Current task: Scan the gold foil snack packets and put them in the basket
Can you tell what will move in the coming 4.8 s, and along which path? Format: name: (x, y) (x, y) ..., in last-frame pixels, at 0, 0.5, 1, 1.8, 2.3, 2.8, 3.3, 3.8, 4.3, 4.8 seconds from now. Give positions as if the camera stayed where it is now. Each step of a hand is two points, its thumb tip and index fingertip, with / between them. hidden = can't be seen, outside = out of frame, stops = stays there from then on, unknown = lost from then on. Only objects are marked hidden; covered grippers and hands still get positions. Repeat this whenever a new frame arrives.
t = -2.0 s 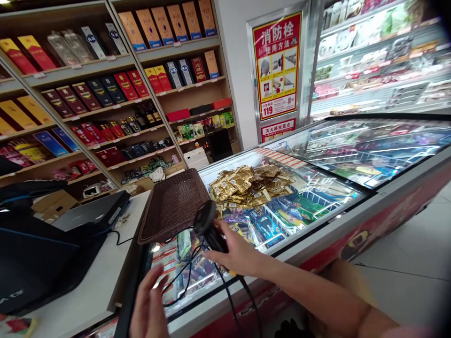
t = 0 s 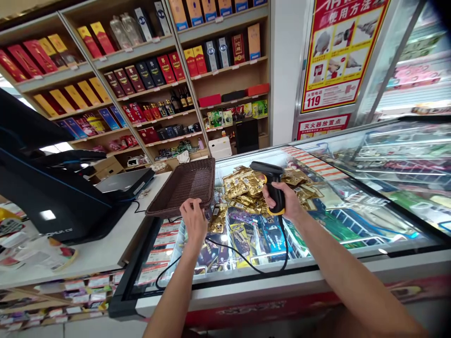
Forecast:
black and yellow barcode scanner: (273, 182) (269, 184) (278, 175) (262, 185) (262, 186) (263, 186) (263, 188) (238, 152) (243, 151) (238, 158)
gold foil snack packet: (218, 221) (221, 211) (228, 157) (229, 169) (230, 170) (214, 166) (176, 188) (174, 191) stops
left hand: (204, 209)/(205, 203) (221, 219)/(217, 212) (226, 168)/(226, 166) (227, 176)/(225, 176) (227, 177)/(225, 178) (210, 174)/(210, 171) (178, 189)/(177, 187) (212, 173)/(212, 171) (251, 183)/(247, 178) (241, 179)/(241, 178)
right hand: (273, 184)/(265, 185) (269, 185)/(264, 190) (272, 180)/(269, 189) (258, 191)/(261, 200) (257, 191)/(258, 198) (258, 193)/(261, 199) (259, 194)/(260, 199) (235, 166)/(237, 166) (238, 156)/(243, 161) (232, 163)/(239, 165)

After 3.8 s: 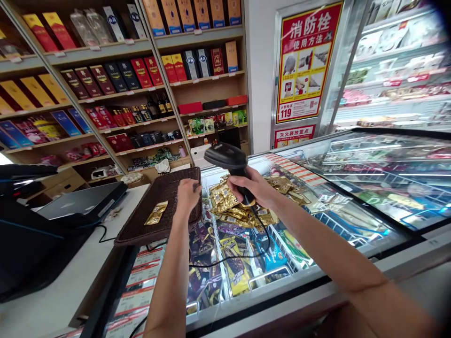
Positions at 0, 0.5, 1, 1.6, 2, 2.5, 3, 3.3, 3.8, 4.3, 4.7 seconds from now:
black and yellow barcode scanner: (234, 165) (237, 163) (233, 171) (228, 174) (222, 179) (229, 172) (232, 173) (240, 172) (237, 169) (235, 171) (235, 173)
gold foil snack packet: hidden hidden (227, 185) (189, 176) (186, 177) (176, 186) (165, 196) stops
gold foil snack packet: hidden hidden hidden hidden hidden hidden hidden (219, 187) (205, 178) (203, 179) (194, 186)
left hand: (200, 187)/(200, 183) (242, 194)/(238, 189) (232, 191)/(231, 189) (181, 178)/(186, 178) (179, 182)/(183, 180) (178, 183)/(171, 181) (237, 201)/(225, 198) (220, 196)/(213, 191) (203, 191)/(199, 187) (202, 192)/(198, 188) (193, 195)/(188, 191)
right hand: (232, 181)/(232, 180) (233, 169)/(237, 174) (226, 177)/(233, 178) (222, 174)/(227, 184) (215, 182)/(225, 195) (223, 173)/(229, 183) (232, 187)/(240, 186) (242, 186)/(248, 184) (237, 183)/(246, 185) (235, 184)/(244, 187) (235, 189)/(242, 189)

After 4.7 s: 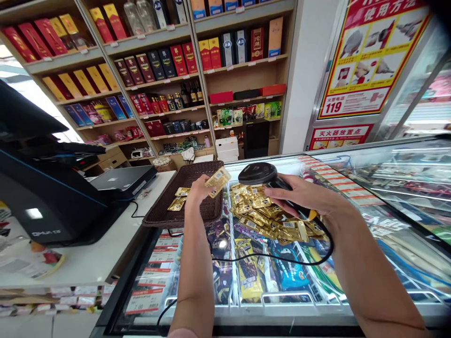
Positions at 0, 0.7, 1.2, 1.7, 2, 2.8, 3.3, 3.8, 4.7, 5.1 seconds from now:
black and yellow barcode scanner: (266, 177) (276, 170) (278, 168) (264, 172) (264, 172) (274, 171) (286, 168) (282, 166) (255, 174) (260, 172)
gold foil snack packet: (217, 181) (192, 194) (192, 194) hidden hidden hidden hidden hidden hidden hidden
gold foil snack packet: hidden (244, 193) (237, 179) (218, 177) (221, 177) (197, 187) (189, 196) (189, 196) hidden hidden
gold foil snack packet: hidden hidden hidden hidden hidden hidden hidden (243, 185) (217, 179) (202, 185)
left hand: (214, 189)/(210, 184) (251, 203)/(240, 194) (231, 186)/(228, 185) (215, 182)/(212, 182) (218, 182)/(215, 183) (198, 191)/(194, 189) (251, 186)/(245, 188) (239, 192)/(234, 188) (212, 185)/(211, 184) (198, 190)/(197, 188)
right hand: (265, 196)/(272, 197) (278, 185)/(281, 185) (278, 182)/(284, 184) (263, 187)/(268, 189) (262, 187)/(269, 190) (271, 186)/(281, 191) (285, 183)/(295, 184) (281, 179)/(288, 181) (252, 185)/(263, 193) (256, 183)/(264, 189)

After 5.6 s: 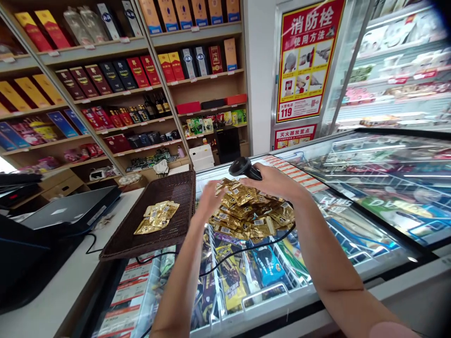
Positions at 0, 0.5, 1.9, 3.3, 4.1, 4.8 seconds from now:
black and yellow barcode scanner: (245, 168) (245, 168) (228, 177) (239, 167) (227, 173) (224, 177)
gold foil snack packet: hidden hidden (188, 196) (166, 214) hidden hidden
left hand: (223, 190)/(222, 183) (236, 208)/(225, 200) (188, 198)/(188, 194) (236, 202)/(228, 203) (176, 189)/(173, 187) (172, 193)/(169, 191)
right hand: (242, 181)/(251, 177) (243, 180)/(251, 177) (225, 192)/(237, 196) (237, 180)/(244, 180) (224, 185)/(233, 189) (220, 190)/(230, 195)

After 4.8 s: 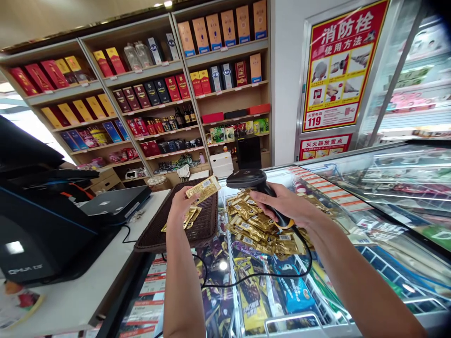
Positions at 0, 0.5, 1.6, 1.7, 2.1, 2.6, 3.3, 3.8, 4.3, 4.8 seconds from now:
black and yellow barcode scanner: (254, 183) (262, 179) (268, 175) (267, 175) (265, 178) (261, 182) (255, 188) (261, 185) (286, 172) (287, 171)
gold foil snack packet: (203, 190) (188, 213) hidden hidden hidden hidden hidden hidden hidden hidden
gold foil snack packet: hidden hidden (244, 202) (243, 201) (246, 209) (218, 194) (215, 193) (176, 218) (173, 222) (173, 222)
left hand: (199, 196)/(195, 193) (191, 194)/(184, 188) (239, 210)/(237, 199) (236, 207)/(234, 196) (236, 210)/(236, 210) (211, 195)/(209, 195) (209, 194)/(206, 195) (173, 206)/(169, 206) (273, 212)/(271, 198) (274, 216)/(265, 207)
right hand: (251, 196)/(260, 202) (260, 191)/(268, 195) (264, 189)/(271, 190) (264, 189)/(271, 191) (261, 193)/(268, 195) (260, 197)/(266, 199) (254, 206)/(264, 206) (260, 199)/(266, 201) (281, 186)/(291, 185) (283, 183)/(292, 184)

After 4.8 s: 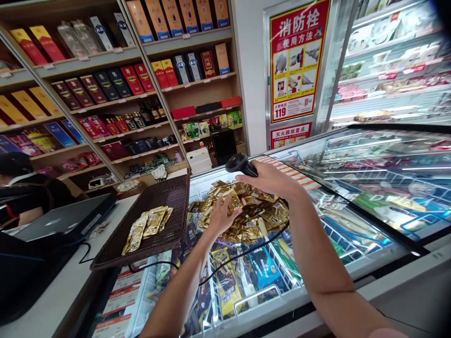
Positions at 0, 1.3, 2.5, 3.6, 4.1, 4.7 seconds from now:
black and yellow barcode scanner: (242, 166) (216, 183) (249, 159) (222, 176) (218, 181) (230, 174)
gold foil snack packet: hidden (181, 195) (158, 220) hidden hidden hidden
gold foil snack packet: hidden hidden hidden (174, 198) (167, 199) (133, 219)
left hand: (240, 209)/(234, 201) (193, 199)/(190, 194) (239, 182)/(230, 189) (179, 198)/(177, 198) (175, 198)/(173, 198) (135, 215)/(129, 213)
right hand: (237, 178)/(249, 177) (215, 201)/(224, 198) (244, 171)/(255, 172) (220, 189)/(232, 192) (214, 196)/(226, 198) (228, 187)/(238, 188)

